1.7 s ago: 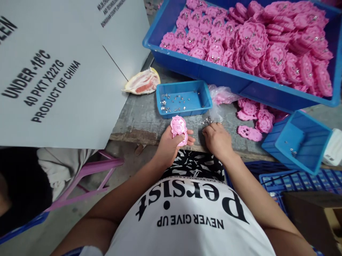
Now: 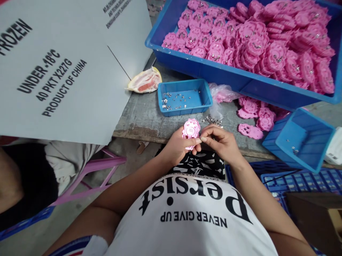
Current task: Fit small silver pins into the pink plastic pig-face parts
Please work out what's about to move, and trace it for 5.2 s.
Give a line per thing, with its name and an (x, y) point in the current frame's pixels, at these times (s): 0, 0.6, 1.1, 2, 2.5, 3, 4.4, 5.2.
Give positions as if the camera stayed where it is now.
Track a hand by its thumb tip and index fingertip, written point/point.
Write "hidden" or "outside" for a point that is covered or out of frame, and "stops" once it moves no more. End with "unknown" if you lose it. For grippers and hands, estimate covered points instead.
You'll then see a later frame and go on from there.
small silver pin: (200, 139) (203, 131) (198, 132) hidden hidden hidden hidden hidden
left hand: (206, 140)/(197, 133) (201, 138)/(196, 121) (201, 144)/(194, 123) (194, 136)/(190, 117) (194, 135)/(189, 123) (195, 136)/(194, 125) (203, 136)/(195, 129) (199, 137)/(195, 129)
right hand: (201, 137)/(202, 141) (203, 132)/(204, 137) (198, 133)/(199, 138) (206, 133)/(207, 133) (231, 129)/(230, 128) (224, 127)/(220, 128) (204, 136)/(197, 136) (202, 136)/(200, 137)

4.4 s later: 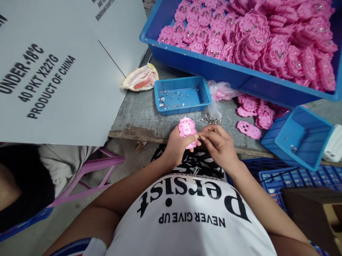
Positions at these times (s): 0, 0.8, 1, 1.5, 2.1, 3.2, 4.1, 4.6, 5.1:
pink plastic pig-face part: (188, 132) (187, 132) (187, 132) (187, 128) (193, 134) (198, 136) (174, 124) (171, 123) (171, 125)
left hand: (201, 137)/(194, 129) (198, 137)/(194, 129) (197, 138)/(193, 129) (196, 136)/(190, 128) (194, 125)/(200, 123) (201, 132)/(207, 127) (180, 128)/(179, 120) (177, 124)/(175, 121) (176, 123)/(175, 120)
right hand: (202, 136)/(195, 136) (201, 136)/(198, 137) (201, 137)/(198, 138) (199, 134)/(200, 138) (199, 134)/(202, 139) (200, 137)/(202, 140) (200, 112)/(200, 112) (170, 98)/(169, 97) unknown

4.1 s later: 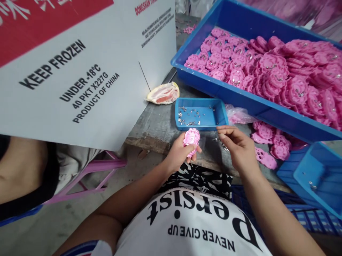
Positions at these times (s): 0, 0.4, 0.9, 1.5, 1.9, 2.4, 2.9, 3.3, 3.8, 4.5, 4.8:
pink plastic pig-face part: (191, 141) (188, 140) (187, 141) (190, 140) (194, 142) (195, 141) (193, 140) (197, 139) (198, 144) (199, 141) (199, 141)
left hand: (198, 146)/(196, 137) (195, 142)/(192, 137) (194, 141)/(191, 136) (205, 142)/(197, 134) (208, 149)/(199, 136) (208, 150)/(200, 138) (205, 148)/(197, 136) (209, 148)/(201, 139) (188, 130)/(203, 136) (187, 142)/(204, 128) (188, 140)/(205, 129)
right hand: (220, 134)/(219, 134) (187, 114)/(186, 113) unknown

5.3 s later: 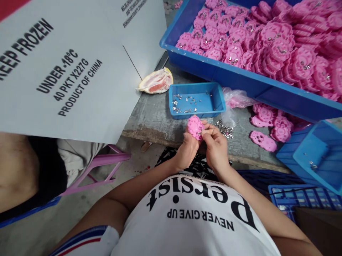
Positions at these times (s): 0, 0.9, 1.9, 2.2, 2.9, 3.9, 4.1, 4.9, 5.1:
pink plastic pig-face part: (195, 128) (188, 129) (194, 135) (197, 136) (200, 134) (192, 131) (192, 130) (194, 133) (193, 134)
left hand: (187, 127)/(202, 118) (187, 123)/(197, 120) (195, 128)/(205, 124) (197, 129)/(206, 128) (214, 139)/(210, 134) (210, 136)/(200, 130) (210, 136)/(200, 131) (210, 140)/(201, 134) (210, 139)/(201, 134)
right hand: (201, 131)/(203, 138) (209, 129)/(210, 130) (200, 138)/(199, 142) (202, 140)/(202, 144) (217, 133)/(217, 138) (206, 135)/(207, 135) (208, 132)/(209, 136) (207, 137)/(207, 140) (211, 137)/(211, 136)

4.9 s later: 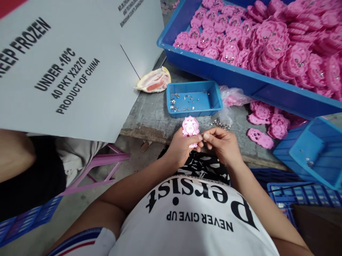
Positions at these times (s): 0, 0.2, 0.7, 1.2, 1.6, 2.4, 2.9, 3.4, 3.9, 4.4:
pink plastic pig-face part: (191, 131) (190, 131) (197, 130) (201, 131) (202, 132) (201, 133) (199, 132) (197, 130) (193, 131) (191, 129)
small silver pin: (203, 137) (204, 136) (213, 130) (212, 133) hidden hidden hidden hidden hidden hidden
left hand: (207, 136)/(198, 131) (207, 135)/(198, 132) (199, 121)/(205, 126) (211, 142)/(202, 120) (214, 145)/(204, 124) (211, 147)/(204, 125) (209, 144)/(202, 124) (206, 141)/(197, 119) (195, 137)/(195, 117) (198, 136)/(193, 117)
right hand: (203, 134)/(204, 137) (207, 134)/(207, 133) (212, 130)/(214, 135) (211, 132)/(214, 139) (208, 133)/(211, 141) (207, 131)/(210, 139) (206, 131)/(209, 139) (211, 131)/(214, 134) (212, 129)/(214, 127) (196, 133)/(202, 124)

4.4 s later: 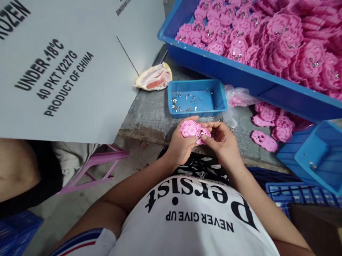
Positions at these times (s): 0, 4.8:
left hand: (202, 139)/(196, 119) (165, 122)/(165, 121)

